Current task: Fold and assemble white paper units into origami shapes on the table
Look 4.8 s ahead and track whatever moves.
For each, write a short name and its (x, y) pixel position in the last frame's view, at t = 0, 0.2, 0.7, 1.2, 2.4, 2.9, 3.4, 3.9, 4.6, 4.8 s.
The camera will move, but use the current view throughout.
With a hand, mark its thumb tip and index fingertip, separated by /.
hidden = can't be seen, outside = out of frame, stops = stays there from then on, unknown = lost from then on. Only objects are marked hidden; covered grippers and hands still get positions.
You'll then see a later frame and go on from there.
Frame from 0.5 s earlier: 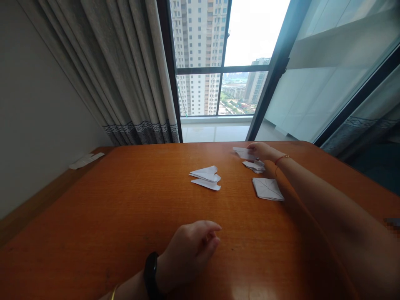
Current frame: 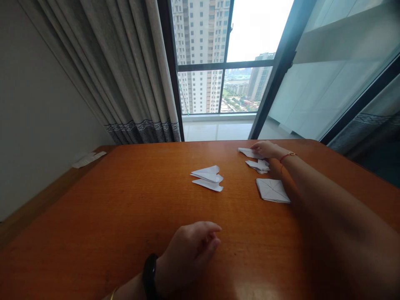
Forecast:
narrow white paper plane stack: (251, 152) (253, 154) (259, 159) stops
wide triangular white paper plane stack: (209, 178) (209, 178) (209, 178) (207, 183) (218, 220) (196, 257) (212, 219) (210, 221) (216, 221) (215, 217)
left hand: (215, 241)/(221, 232) (214, 240)/(220, 231) (216, 239)/(221, 231) (209, 210)/(208, 205) (216, 233)/(205, 193) (197, 208)/(196, 216) (206, 207)/(211, 209) (211, 218)/(219, 213) (206, 218)/(210, 214) (203, 219)/(207, 213)

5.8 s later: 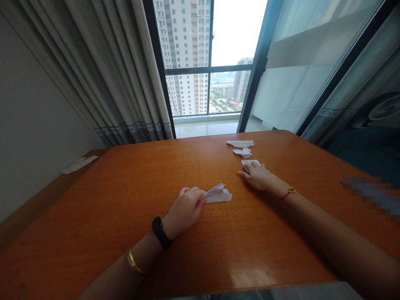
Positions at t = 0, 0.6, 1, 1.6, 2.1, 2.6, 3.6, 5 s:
wide triangular white paper plane stack: (217, 194) (213, 201) (271, 181) (269, 181) (263, 179) (267, 177) (276, 172) (261, 176)
left hand: (205, 200)/(208, 203) (210, 203)/(215, 206) (213, 204)/(214, 195) (213, 205)/(214, 205) stops
right hand: (239, 172)/(243, 166) (214, 203)/(213, 200) (259, 175)/(264, 178) (262, 175)/(263, 173) (261, 184)/(257, 178) (244, 175)/(253, 175) (249, 177)/(251, 176) (247, 176)/(264, 166)

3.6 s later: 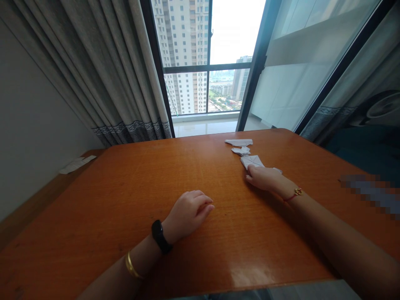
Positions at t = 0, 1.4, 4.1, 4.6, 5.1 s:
wide triangular white paper plane stack: (275, 171) (260, 175) (270, 176) stops
right hand: (248, 176)/(250, 175) (246, 175)/(263, 164) unknown

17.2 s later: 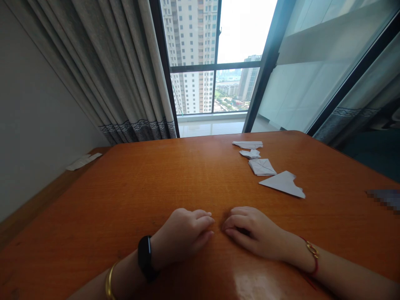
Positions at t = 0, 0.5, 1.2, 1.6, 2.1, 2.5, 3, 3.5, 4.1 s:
narrow white paper plane stack: (249, 145) (249, 145) (249, 145) (249, 145) (241, 145) (220, 166) (222, 167) (209, 172) (194, 179)
small shirt-shaped white origami: (251, 153) (251, 153) (251, 153) (233, 170) (212, 189) stops
square folded white origami: (262, 167) (262, 167) (262, 167) (251, 182) (239, 196) stops
wide triangular white paper plane stack: (283, 183) (283, 183) (283, 183) (283, 183) (283, 183) (283, 183) (280, 191) (240, 177) (222, 171)
left hand: (209, 233)/(214, 227) (209, 234)/(216, 217) (208, 231)/(215, 219) (207, 229)/(214, 221) (209, 229)/(213, 226) (207, 222)/(212, 221) (205, 198)/(208, 188) (233, 178)/(210, 146) (192, 173)/(188, 166)
right hand: (229, 230)/(226, 236) (229, 230)/(225, 235) (242, 158)/(247, 147) unknown

